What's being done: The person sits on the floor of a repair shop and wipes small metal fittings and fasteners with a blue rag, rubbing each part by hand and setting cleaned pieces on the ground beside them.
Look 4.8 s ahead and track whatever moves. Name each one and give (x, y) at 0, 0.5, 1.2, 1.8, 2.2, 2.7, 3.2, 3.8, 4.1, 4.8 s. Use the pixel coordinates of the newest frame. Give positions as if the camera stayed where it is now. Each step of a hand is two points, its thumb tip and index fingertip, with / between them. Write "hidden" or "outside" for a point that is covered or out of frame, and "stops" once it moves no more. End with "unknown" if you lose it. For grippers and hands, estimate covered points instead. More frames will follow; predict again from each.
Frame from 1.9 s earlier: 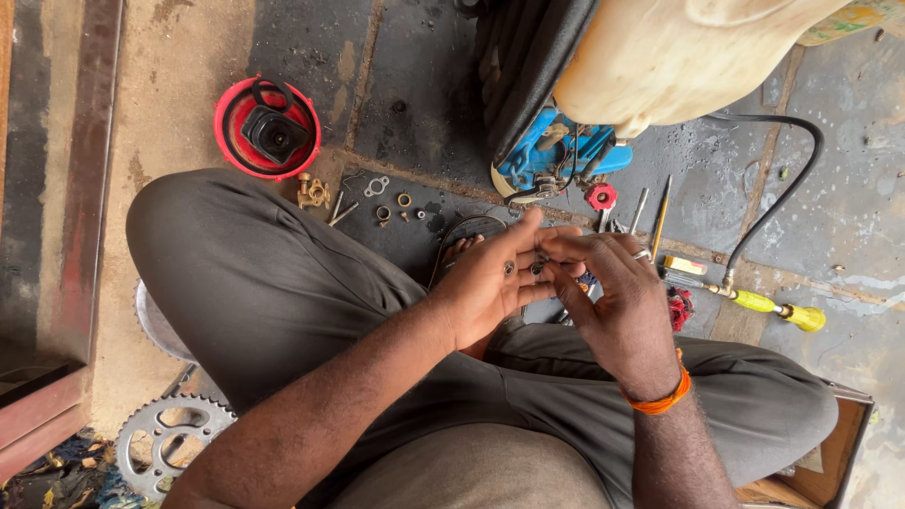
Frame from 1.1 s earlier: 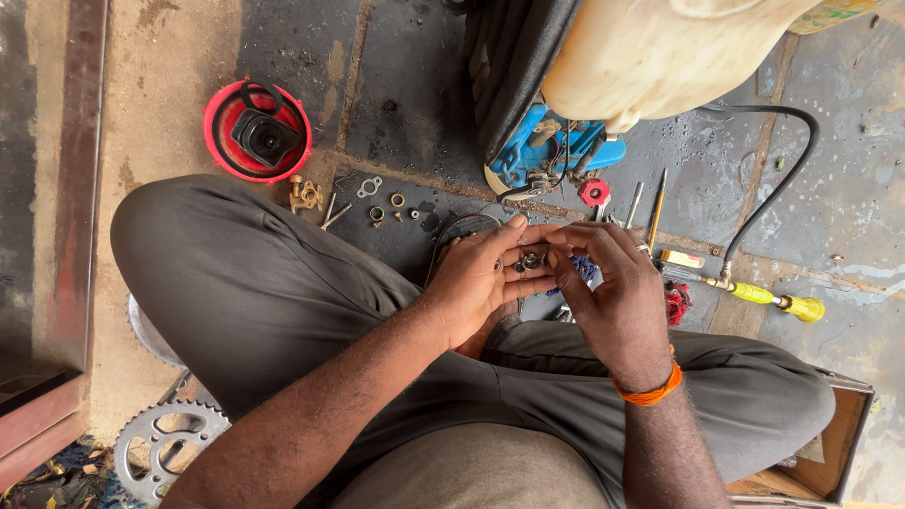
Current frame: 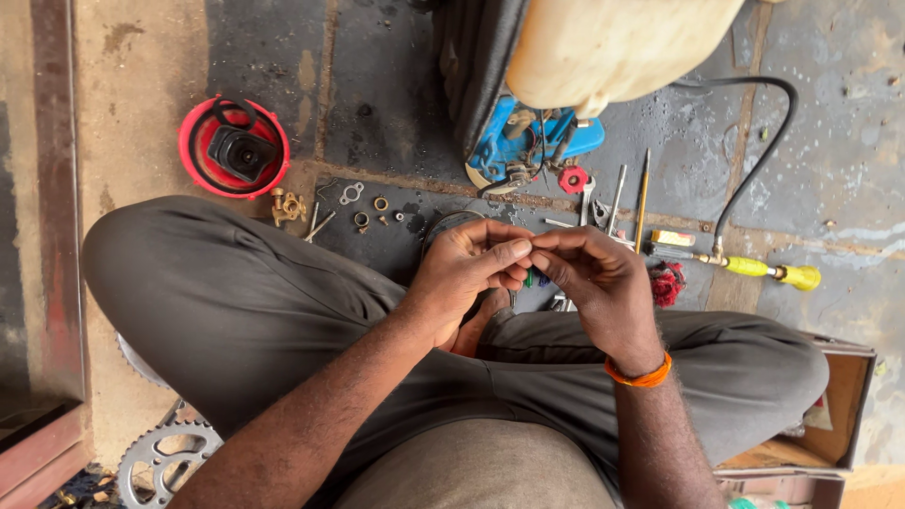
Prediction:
bunch of small metal springs and rings: (526, 248) (526, 254) (517, 259) (525, 255) (535, 258) (524, 259) (523, 255) (513, 254) (509, 259) (503, 258)
left hand: (521, 243)/(527, 241) (515, 244)/(520, 247) (509, 250)/(516, 253) (515, 247)/(521, 253) (520, 248)/(529, 252) (514, 248)/(515, 251) (515, 246)/(518, 249) (510, 244)/(535, 229) (498, 253)/(531, 235) (498, 231)/(529, 227)
right hand: (543, 263)/(538, 244) (550, 265)/(548, 250) (571, 259)/(567, 248) (543, 273)/(540, 251) (559, 265)/(555, 249) (572, 259)/(567, 250) (574, 256)/(566, 247) (544, 272)/(550, 249) (540, 272)/(541, 249) (529, 271)/(531, 251)

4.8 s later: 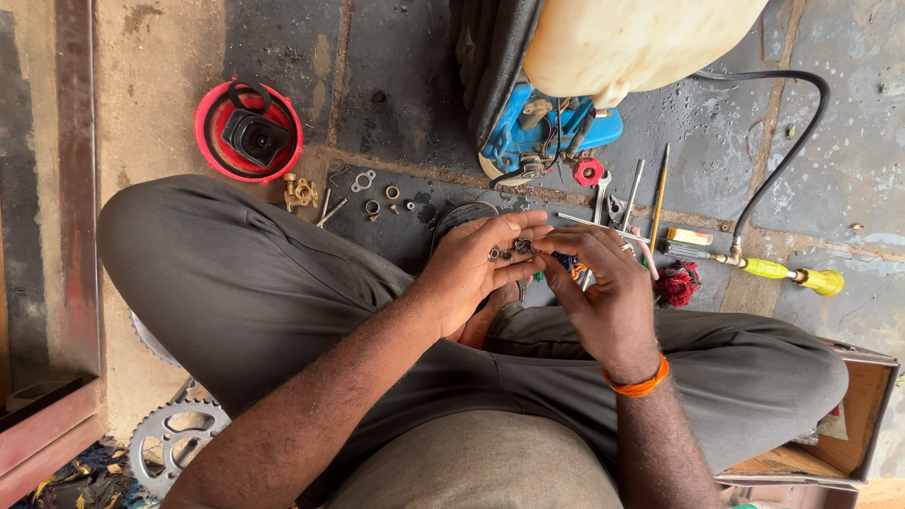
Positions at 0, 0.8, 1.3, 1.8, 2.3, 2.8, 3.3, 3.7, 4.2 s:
left hand: (510, 222)/(541, 219) (502, 218)/(539, 222) (502, 205)/(538, 224) (493, 195)/(543, 217) (493, 196)/(543, 219) (490, 197)/(531, 218) (509, 222)/(520, 238) (389, 144)/(385, 139) (378, 155)/(382, 141)
right hand: (540, 264)/(542, 243) (520, 268)/(541, 216) (523, 265)/(533, 217) (537, 273)/(539, 252) (522, 287)/(526, 265) (575, 269)/(567, 265) (543, 275)/(550, 240) (623, 242)/(627, 222) (576, 245)/(583, 228)

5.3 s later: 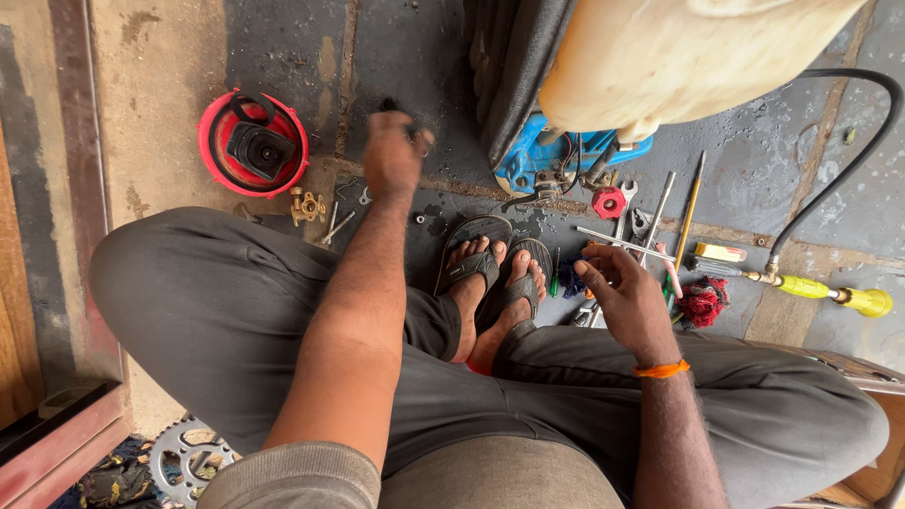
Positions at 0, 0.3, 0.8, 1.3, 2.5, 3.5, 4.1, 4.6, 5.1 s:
blue and orange rag: (574, 277) (574, 277) (568, 284) (525, 280) (572, 353) (682, 368) (662, 363) (603, 362) (664, 379)
brass ring fitting: (401, 205) (401, 205) hidden hidden hidden (562, 341) (561, 297) (554, 295) (548, 292)
left hand: (433, 119)/(410, 105) (378, 107)/(362, 118) (394, 172)/(394, 172) (419, 178)/(397, 158) (518, 264)/(534, 262) (546, 311)/(548, 329) (553, 292)/(542, 281) (534, 317)/(540, 303) (523, 258)/(538, 284)
right hand: (574, 265)/(584, 250) (546, 240)/(573, 224) (570, 246)/(576, 238) (488, 281)/(520, 236) (534, 317)/(564, 252) (683, 261)/(661, 258) (716, 272)/(633, 241) (569, 313)/(556, 277) (722, 277)/(664, 273)

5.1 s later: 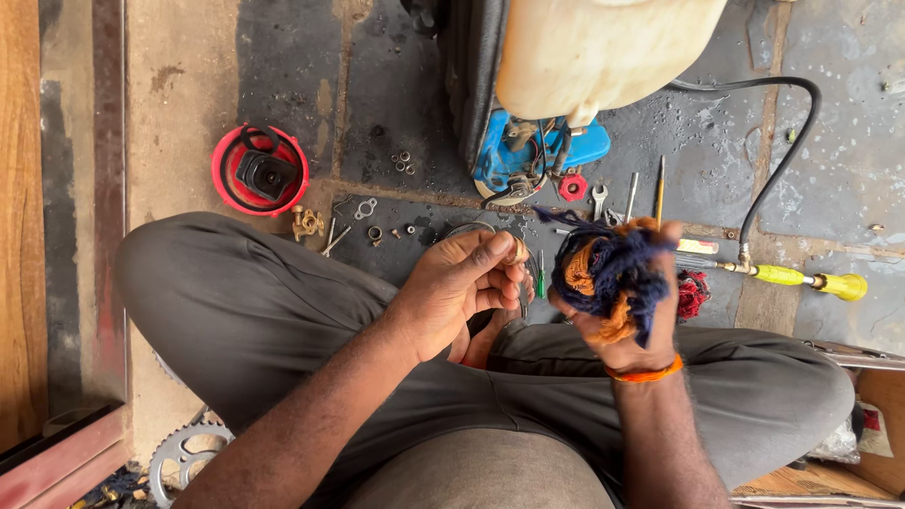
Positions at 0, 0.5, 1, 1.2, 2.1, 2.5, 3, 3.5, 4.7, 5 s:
blue and orange rag: (608, 276) (594, 278) (556, 275) (560, 287) (615, 264) (586, 268) (566, 303) (622, 296) (576, 298) (598, 286)
brass ring fitting: (519, 250) (522, 249) hidden hidden (543, 260) (541, 278) (536, 265) (531, 251) (543, 287) (540, 267)
left hand: (499, 235)/(516, 261) (526, 270)/(517, 248) (523, 302)/(523, 271) (521, 309)/(528, 276) (529, 257)/(547, 252) (528, 274)/(555, 276) (524, 279)/(541, 288) (510, 250)/(524, 261) (536, 292)/(533, 273) (530, 273)/(539, 265)
right hand: (676, 237)/(625, 238) (605, 260)/(586, 237) (542, 286)/(539, 257) (537, 298)/(537, 277) (639, 244)/(602, 240) (594, 246)/(581, 243) (539, 301)/(550, 273) (622, 276)/(619, 274) (575, 306)/(577, 270) (637, 255)/(592, 253)

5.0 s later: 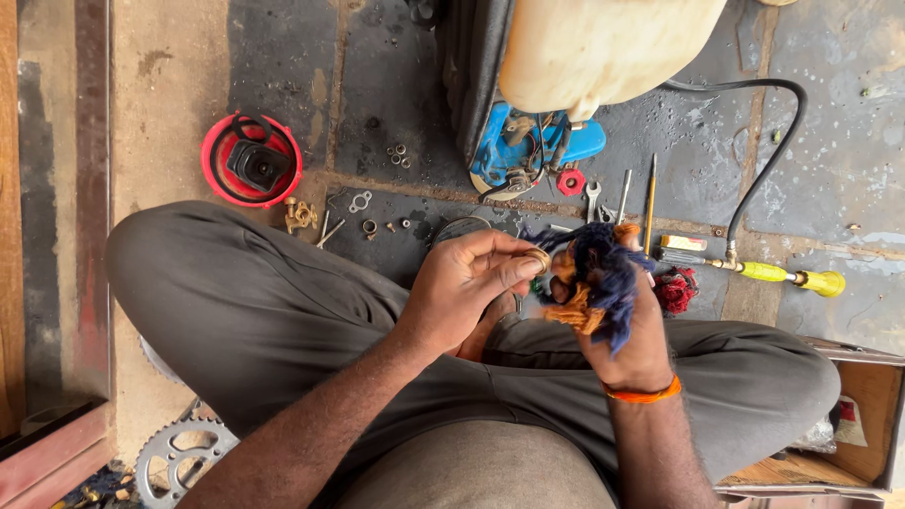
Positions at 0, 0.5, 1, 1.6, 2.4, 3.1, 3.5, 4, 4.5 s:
blue and orange rag: (594, 280) (535, 267) (598, 271) (574, 268) (577, 271) (569, 262) (551, 260) (570, 264) hidden
brass ring fitting: (539, 260) (550, 274) (560, 286) (531, 265) (533, 268) hidden hidden hidden hidden
left hand: (529, 266)/(537, 259) (513, 259)/(527, 271) (541, 273)/(554, 296) (529, 278)/(521, 262) (533, 281)/(539, 257) (536, 286)/(543, 262) (513, 254)/(523, 241) (415, 183)/(420, 168) (431, 194)/(440, 186)
right hand: (632, 250)/(589, 248) (527, 305)/(552, 236) (597, 254)/(592, 247) (599, 254)/(571, 244) (590, 267)/(583, 239) (564, 255)/(553, 248) (560, 247)/(540, 236) (559, 268)/(542, 234) (447, 300)/(458, 294)

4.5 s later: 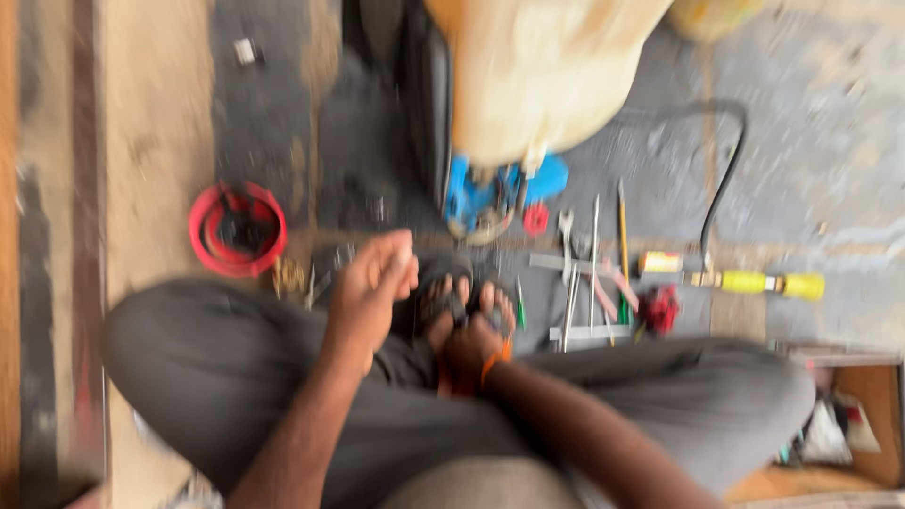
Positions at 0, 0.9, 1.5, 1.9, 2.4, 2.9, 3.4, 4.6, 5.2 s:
blue and orange rag: hidden hidden (495, 312) (506, 313) (511, 307) (510, 294) (510, 304) (513, 343) (531, 363)
brass ring fitting: hidden hidden (462, 272) (482, 272) (453, 253) (479, 269) (479, 270) hidden (504, 325)
left hand: (406, 246)/(415, 237) (422, 254)/(425, 243) (475, 283)/(475, 254) (490, 290)/(489, 255) (462, 265)/(456, 243) (481, 276)/(479, 273) (476, 277)/(487, 263) (488, 290)/(484, 315) (501, 341)/(507, 311)
right hand: (436, 344)/(448, 337) (448, 349)/(461, 346) (472, 282)/(462, 273) (499, 268)/(476, 279) (493, 291)/(486, 281) (495, 280)/(496, 260) (496, 290)/(496, 273) (523, 344)/(499, 302) (526, 325)/(509, 320)

